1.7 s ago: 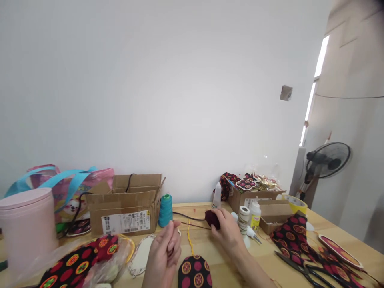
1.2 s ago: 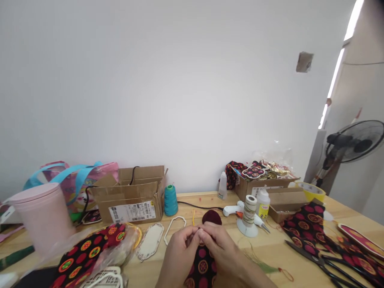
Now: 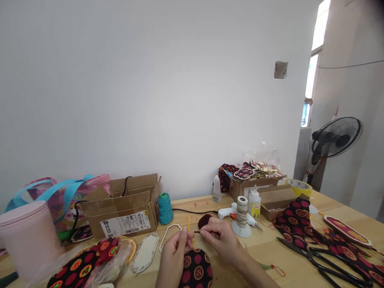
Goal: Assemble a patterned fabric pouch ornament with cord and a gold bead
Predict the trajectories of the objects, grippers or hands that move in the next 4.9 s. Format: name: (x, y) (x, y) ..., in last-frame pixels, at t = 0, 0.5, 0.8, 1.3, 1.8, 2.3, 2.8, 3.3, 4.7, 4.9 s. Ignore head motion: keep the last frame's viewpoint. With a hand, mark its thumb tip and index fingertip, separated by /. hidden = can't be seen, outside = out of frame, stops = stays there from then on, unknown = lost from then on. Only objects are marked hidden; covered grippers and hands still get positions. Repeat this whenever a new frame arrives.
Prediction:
white glue bottle with yellow label: (254, 204) (254, 204) (254, 204) (254, 204) (253, 203) (258, 204) (221, 212) (223, 219) (224, 223) (224, 223)
left hand: (189, 228)/(195, 239) (197, 234)/(201, 228) (196, 234)/(199, 234) (194, 233)/(194, 230) (191, 230)/(194, 227) (193, 231)/(196, 229) (195, 232)/(196, 231) (191, 231)/(191, 226) (196, 232)/(200, 223) (194, 232)/(197, 227)
right hand: (202, 230)/(201, 242) (198, 232)/(194, 234) (196, 238)/(191, 245) (260, 198)/(264, 191) (251, 201)/(257, 196) (248, 205)/(261, 191) (216, 214)/(220, 201) (219, 215)/(223, 198) (197, 231)/(197, 245) (196, 231)/(197, 248)

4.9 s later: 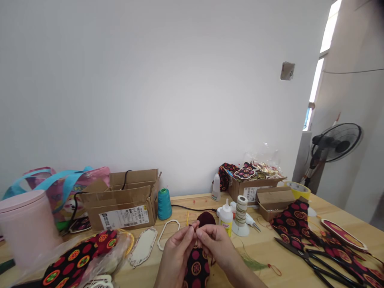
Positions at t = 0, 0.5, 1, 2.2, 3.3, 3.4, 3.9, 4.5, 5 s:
white glue bottle with yellow label: (226, 219) (226, 219) (219, 219) (205, 227) (230, 215) stops
left hand: (194, 229)/(196, 224) (181, 226)/(183, 224) (187, 226)/(190, 226) (187, 227)/(189, 222) (213, 244)/(216, 249) (213, 243)/(216, 250) (214, 245)/(217, 252) (215, 244)/(217, 255) (215, 244)/(217, 257)
right hand: (196, 227)/(196, 244) (224, 209)/(228, 196) (215, 223)/(217, 208) (200, 236)/(203, 213) (222, 211)/(225, 213) (223, 210)/(226, 212) (226, 207)/(228, 209) (224, 210)/(227, 212) (223, 210)/(227, 214)

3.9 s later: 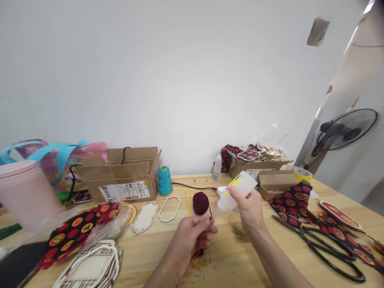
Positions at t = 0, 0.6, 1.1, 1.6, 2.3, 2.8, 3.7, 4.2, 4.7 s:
left hand: (213, 219)/(215, 225) (214, 219)/(216, 228) (214, 218)/(216, 229) (214, 219)/(216, 230) (214, 218)/(216, 230) (214, 218)/(216, 232) (214, 218)/(215, 228) (203, 208)/(205, 213) (205, 209)/(210, 211)
right hand: (228, 185)/(230, 187) (226, 188)/(228, 190) (225, 188)/(228, 191) (224, 191)/(228, 193) (222, 191)/(226, 193) (217, 198)/(223, 199) (226, 190)/(231, 189) (230, 186)/(235, 184) (231, 187)/(231, 187)

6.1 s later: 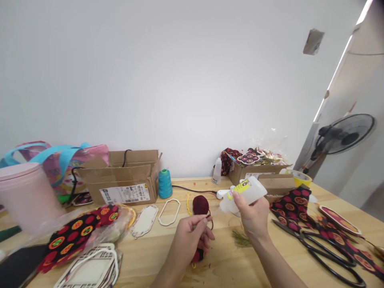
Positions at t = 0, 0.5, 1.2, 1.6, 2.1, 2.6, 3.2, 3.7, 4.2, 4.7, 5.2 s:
white glue bottle with yellow label: (244, 194) (237, 197) (239, 197) (237, 197) (241, 196) (238, 198) (242, 194) (230, 196) (223, 196) stops
left hand: (210, 217)/(214, 219) (211, 218)/(216, 222) (213, 220)/(217, 224) (213, 219)/(218, 225) (212, 219)/(216, 223) (212, 220)/(218, 225) (205, 213)/(210, 214) (191, 207)/(194, 204) (192, 204)/(196, 205) (205, 211)/(207, 228) (207, 212)/(211, 226)
right hand: (232, 191)/(234, 193) (222, 199)/(226, 199) (225, 196)/(229, 197) (223, 198)/(226, 199) (227, 196)/(231, 196) (224, 198)/(228, 200) (228, 195)/(233, 191) (222, 211)/(221, 209) (203, 215)/(199, 214) (200, 206)/(198, 215) (211, 198)/(206, 209)

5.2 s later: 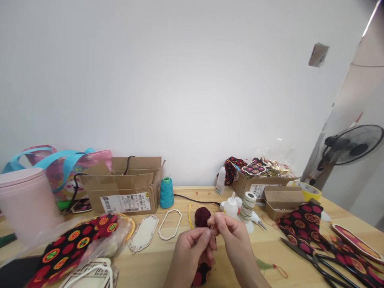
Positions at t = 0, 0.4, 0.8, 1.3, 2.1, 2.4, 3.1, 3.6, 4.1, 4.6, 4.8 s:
left hand: (212, 229)/(216, 245) (212, 230)/(216, 247) (218, 237)/(224, 260) (209, 229)/(216, 242) (204, 227)/(204, 233) (202, 224)/(207, 222) (206, 230)/(207, 235) (201, 223)/(208, 220) (206, 228)/(205, 227) (201, 224)/(206, 226) (198, 221)/(205, 217)
right hand: (216, 214)/(210, 225) (209, 224)/(201, 227) (210, 228)/(217, 238) (206, 228)/(197, 226) (203, 230)/(203, 249) (200, 234)/(197, 249) (203, 233)/(206, 249) (203, 229)/(203, 239) (203, 231)/(203, 241) (203, 228)/(205, 240) (204, 226)/(205, 236)

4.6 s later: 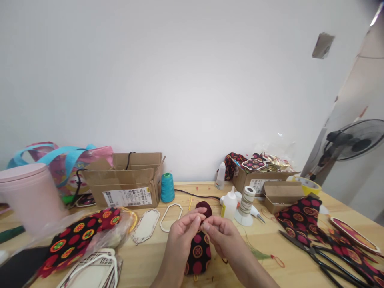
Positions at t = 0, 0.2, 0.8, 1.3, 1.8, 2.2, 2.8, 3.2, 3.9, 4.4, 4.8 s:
round patterned fabric pouch: (197, 254) (197, 254) (199, 257) (201, 249) (203, 259) (205, 261) (187, 224) (188, 226) (190, 228) (192, 230) (192, 234)
left hand: (201, 216)/(206, 218) (198, 213)/(204, 210) (197, 277)/(210, 234) (194, 265)/(203, 246) (187, 244)/(185, 217) outside/(213, 228) (184, 238)/(183, 204) (185, 239)/(184, 203) (184, 237)/(187, 208) (187, 243)/(188, 209) (188, 247)/(189, 210)
right hand: (203, 220)/(204, 231) (204, 218)/(204, 228) (209, 215)/(208, 222) (207, 218)/(203, 226) (207, 220)/(204, 228) (217, 207)/(215, 213) (208, 222)/(205, 229) (208, 225)/(206, 233) (207, 224)/(204, 232) (204, 224)/(202, 218) (204, 222)/(197, 217)

